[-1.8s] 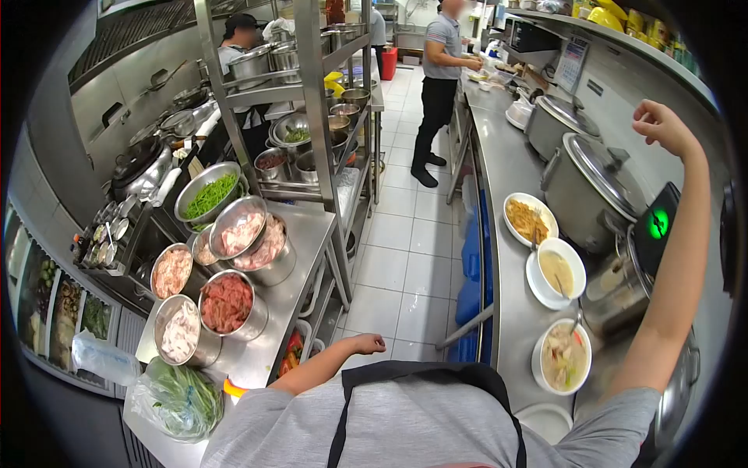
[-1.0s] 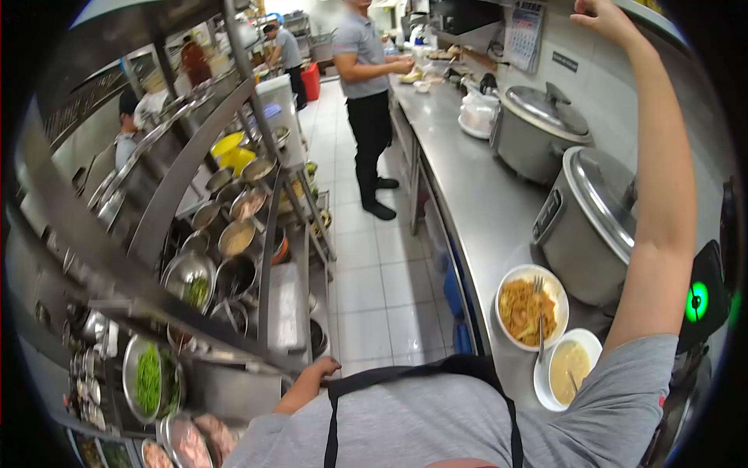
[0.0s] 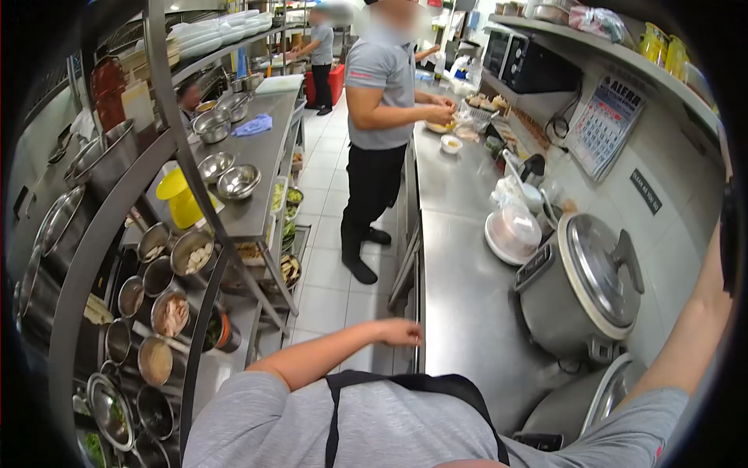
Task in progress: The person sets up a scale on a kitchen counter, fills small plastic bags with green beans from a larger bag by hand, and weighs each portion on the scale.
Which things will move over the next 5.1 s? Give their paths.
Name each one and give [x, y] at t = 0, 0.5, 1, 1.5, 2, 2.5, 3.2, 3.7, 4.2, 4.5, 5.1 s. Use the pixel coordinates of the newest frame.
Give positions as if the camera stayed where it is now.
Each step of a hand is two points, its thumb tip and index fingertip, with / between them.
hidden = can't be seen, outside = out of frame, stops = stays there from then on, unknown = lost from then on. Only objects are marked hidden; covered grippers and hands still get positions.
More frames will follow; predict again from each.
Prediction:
yellow kitchen scale: hidden hidden hidden hidden hidden hidden [658, 303] [681, 346] [683, 398] hidden hidden
left hand: [420, 345]/[418, 338] [344, 333]/[341, 328] [297, 375]/[291, 372] [324, 369]/[321, 362] [326, 375]/[324, 368] [323, 385]/[321, 379] [300, 389]/[294, 387] [400, 358]/[405, 342] outside unknown

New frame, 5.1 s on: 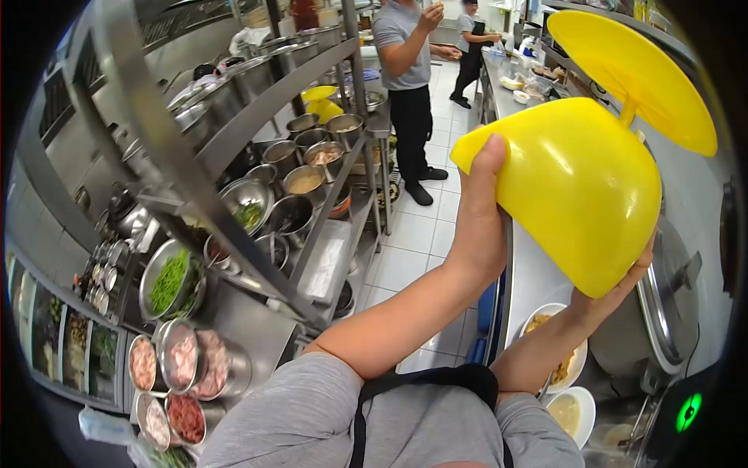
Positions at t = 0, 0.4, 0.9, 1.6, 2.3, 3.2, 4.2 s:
yellow kitchen scale: [596, 164] [608, 406] hidden hidden outside outside [122, 445]
left hand: [489, 134]/[528, 131] [437, 419]/[476, 303] unknown
right hand: [609, 270]/[633, 226] outside/[652, 396] unknown

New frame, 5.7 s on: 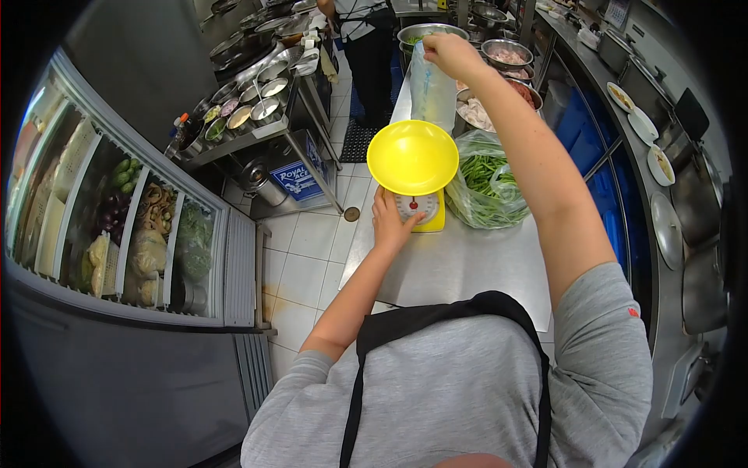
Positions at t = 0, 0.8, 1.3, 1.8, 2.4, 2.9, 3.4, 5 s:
large plastic bag of green beans: [486, 181] [486, 181] [486, 181] [486, 181] [486, 181] [497, 185] [493, 182] [503, 189]
small clear plastic bag: [430, 76] [492, 3] [531, 240] [500, 263] [466, 256] [475, 265] [493, 254] [485, 271]
left hand: [421, 216]/[389, 186] [382, 220]/[345, 191] [499, 262]/[503, 212] [486, 264]/[488, 236] [444, 263]/[450, 265] [454, 276]/[465, 275] [479, 277]/[491, 276] [466, 278]/[471, 270]
right hand: [424, 53]/[427, 47] outside [579, 219]/[575, 216] [519, 262]/[526, 252] [513, 218]/[513, 203] [521, 206]/[528, 198] [520, 190]/[525, 182] [488, 290]/[489, 289]

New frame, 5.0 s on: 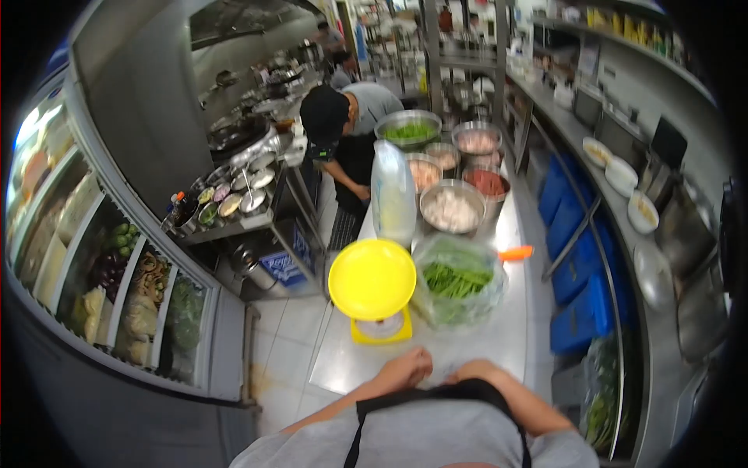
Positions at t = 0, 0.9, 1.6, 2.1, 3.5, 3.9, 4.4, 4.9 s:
small clear plastic bag: [442, 370] [440, 368] [444, 393] [445, 395] [433, 369] [441, 368] [430, 367] [432, 374]
orange-handled knife: [514, 254] [514, 254] [514, 254] [514, 254] [506, 266] [509, 278] stops
left hand: [423, 377]/[428, 369] [411, 364]/[420, 361] [412, 400]/[419, 397] [410, 402]/[418, 399] [404, 378]/[410, 375] [412, 372]/[418, 369] [403, 375]/[411, 370] [405, 378]/[412, 376]
right hand: [448, 386]/[451, 383] [460, 303]/[448, 281] [471, 303]/[448, 278] [465, 303]/[444, 282] [512, 274]/[513, 262] [503, 282]/[506, 273] [484, 261]/[488, 254] [466, 336]/[456, 302]

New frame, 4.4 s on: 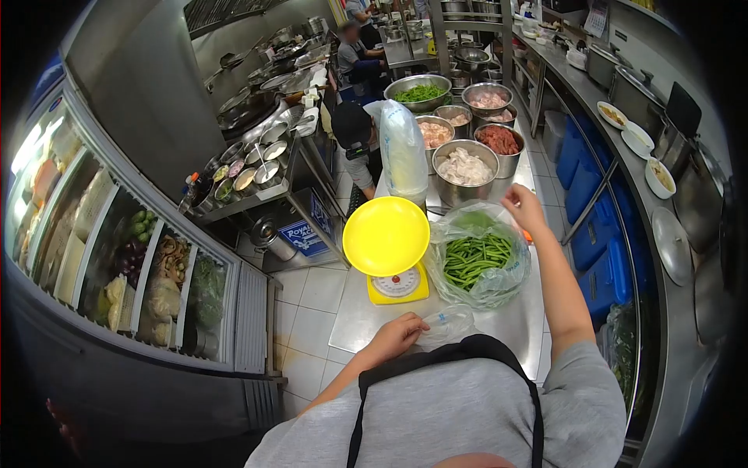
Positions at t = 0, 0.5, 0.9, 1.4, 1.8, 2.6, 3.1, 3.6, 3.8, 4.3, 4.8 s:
small clear plastic bag: [446, 325] [449, 333] [465, 329] [464, 332] [474, 334] [488, 315] [481, 318] [476, 321] [475, 322] [480, 320] [485, 315]
left hand: [419, 334]/[427, 329] [421, 337]/[428, 335] [437, 328]/[443, 325] [435, 330]/[442, 328] [447, 333]/[453, 332] [466, 314]/[470, 309] [465, 315]/[468, 307] [462, 318]/[464, 309] [460, 318]/[463, 309] [464, 314]/[466, 307] [467, 312]/[470, 305]
right hand: [499, 216]/[503, 209] [483, 294]/[472, 258] [471, 288]/[465, 258] [481, 263]/[472, 248] [488, 268]/[478, 255] [486, 250]/[483, 231] [487, 242]/[488, 224] [492, 240]/[494, 221] [491, 242]/[492, 223] [491, 244]/[493, 223] [484, 251]/[485, 230]

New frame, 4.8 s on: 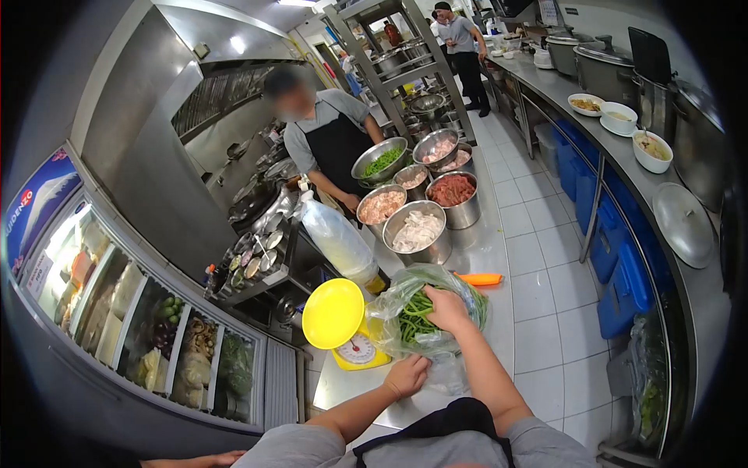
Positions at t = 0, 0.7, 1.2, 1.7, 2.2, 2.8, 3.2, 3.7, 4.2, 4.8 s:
large plastic bag of green beans: [427, 314] [422, 316] [410, 321] [421, 313] [404, 317] stops
small clear plastic bag: [445, 373] [450, 373] [398, 384] [427, 327] [422, 357] [402, 368] [405, 403] [406, 413] [412, 377] [405, 375]
handful of green beans: [421, 304] [411, 298] [408, 303] [426, 298] [371, 321] [377, 332] [402, 383] [414, 396] [422, 357] [411, 366]
left hand: [425, 373]/[427, 366] [424, 371]/[426, 361] [371, 370]/[380, 364] [401, 306]/[409, 296] [402, 345]/[412, 335] [380, 353]/[391, 333] [387, 390]/[398, 367] [384, 405]/[389, 393] [387, 374]/[389, 361] [383, 351]/[388, 339]
right hand: [428, 314]/[426, 293] [417, 307]/[413, 283] [410, 318]/[404, 293] [421, 313]/[420, 290] [353, 320]/[365, 301] [362, 343]/[373, 309] [404, 397]/[403, 384] [421, 401]/[425, 395] [414, 371]/[422, 362] [411, 380]/[415, 360]

